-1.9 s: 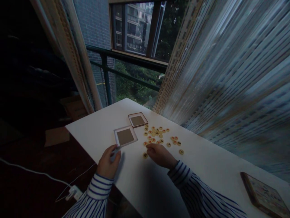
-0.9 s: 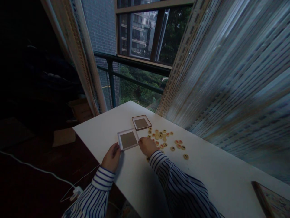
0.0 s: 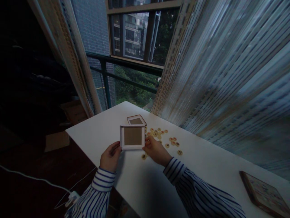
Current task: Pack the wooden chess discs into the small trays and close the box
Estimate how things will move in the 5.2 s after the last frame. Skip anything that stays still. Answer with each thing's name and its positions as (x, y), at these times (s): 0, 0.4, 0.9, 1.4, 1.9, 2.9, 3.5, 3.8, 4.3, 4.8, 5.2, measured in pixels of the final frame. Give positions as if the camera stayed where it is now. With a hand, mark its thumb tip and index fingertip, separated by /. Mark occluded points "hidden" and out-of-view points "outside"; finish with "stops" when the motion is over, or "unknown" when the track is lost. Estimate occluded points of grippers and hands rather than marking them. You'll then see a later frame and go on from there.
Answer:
shallow white box tray with brown bottom: (133, 137) (149, 137) (167, 143) (188, 153) (208, 168) (208, 171) (206, 171) (207, 173) (207, 175) stops
left hand: (122, 146)/(120, 142) (137, 149)/(135, 142) (154, 153)/(151, 146) (173, 160)/(172, 155) (193, 172)/(192, 166) (195, 176)/(195, 171) (195, 176)/(194, 170) (195, 178)/(193, 169) (196, 180)/(194, 171) stops
right hand: (144, 148)/(144, 143) (161, 153)/(159, 147) (180, 160)/(176, 155) (204, 170)/(196, 165) (224, 189)/(215, 182) (222, 194)/(216, 186) (221, 194)/(216, 188) (222, 198)/(218, 190) stops

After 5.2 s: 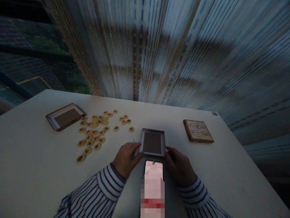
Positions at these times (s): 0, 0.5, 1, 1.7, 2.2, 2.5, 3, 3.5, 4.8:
left hand: (142, 153)/(141, 145) (142, 152)/(141, 146) (141, 153)/(141, 146) (136, 158)/(136, 151) (119, 169)/(121, 161) (108, 171)/(110, 165) (90, 167)/(93, 165) (94, 153)/(92, 147) (95, 153)/(95, 147)
right hand: (167, 153)/(164, 148) (167, 153)/(164, 148) (168, 152)/(166, 148) (168, 151)/(166, 147) (163, 154)/(161, 149) (149, 157)/(145, 154) (127, 162)/(122, 158) (120, 167)/(114, 163) (113, 156)/(107, 150)

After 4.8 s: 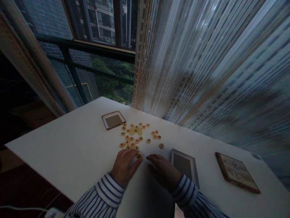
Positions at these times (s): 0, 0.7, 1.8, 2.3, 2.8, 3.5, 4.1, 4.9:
round wooden chess disc: (139, 156) (154, 170) (182, 178) (191, 172) (190, 174) (199, 173) (198, 178) (194, 179)
left hand: (139, 158)/(139, 153) (155, 175)/(153, 168) (181, 179)/(179, 173) (191, 175)/(188, 170) (189, 176)/(187, 173) (179, 190)/(183, 162) (172, 168)/(174, 161) (172, 167)/(174, 164)
right hand: (150, 166)/(144, 159) (155, 171)/(152, 171) (184, 185)/(182, 176) (192, 179)/(192, 171) (188, 181)/(188, 172) (199, 178)/(198, 172) (198, 183)/(197, 176) (194, 182)/(192, 175)

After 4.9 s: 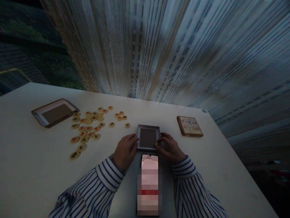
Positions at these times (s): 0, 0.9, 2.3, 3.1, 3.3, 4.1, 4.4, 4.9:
left hand: (136, 143)/(139, 139) (136, 143)/(139, 139) (155, 145)/(156, 148) (156, 146)/(155, 150) (156, 146)/(155, 149) (135, 136)/(134, 132) (136, 149)/(135, 140) (132, 148)/(134, 142)
right hand: (157, 147)/(156, 142) (154, 145)/(154, 143) (162, 142)/(160, 137) (162, 142)/(160, 137) (162, 142)/(160, 138) (162, 142)/(159, 138) (161, 142)/(159, 138) (159, 142)/(157, 138)

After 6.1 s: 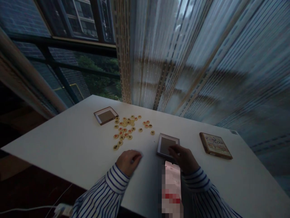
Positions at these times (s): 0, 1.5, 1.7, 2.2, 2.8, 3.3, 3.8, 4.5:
round wooden chess disc: (120, 144) (120, 144) (120, 144) (122, 141) (134, 144) (153, 149) (160, 148) (169, 146)
left hand: (140, 156)/(141, 157) (120, 148)/(116, 143) (122, 145)/(118, 142) (122, 142)/(120, 138) (134, 146)/(135, 141) (153, 153)/(154, 147) (159, 148)/(160, 146) (169, 145)/(169, 144)
right hand: (169, 149)/(167, 150) (152, 149)/(149, 148) (150, 149)/(148, 148) (150, 149)/(148, 148) (154, 149)/(151, 149) (155, 149)/(153, 149) (163, 151)/(160, 148) (170, 149)/(169, 145)

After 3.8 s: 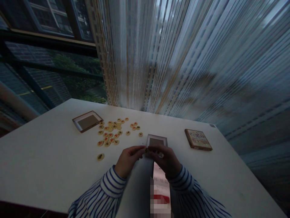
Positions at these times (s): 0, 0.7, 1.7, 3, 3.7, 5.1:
round wooden chess disc: (147, 150) (156, 146) (160, 149) (159, 152) stops
left hand: (145, 150)/(147, 148) (156, 146)/(156, 145) (150, 145)/(151, 144) (146, 144)/(147, 143) stops
right hand: (149, 153)/(147, 150) (157, 150)/(156, 145) (160, 151)/(159, 147) (159, 155)/(159, 152) (159, 154)/(158, 151) (161, 153)/(159, 153)

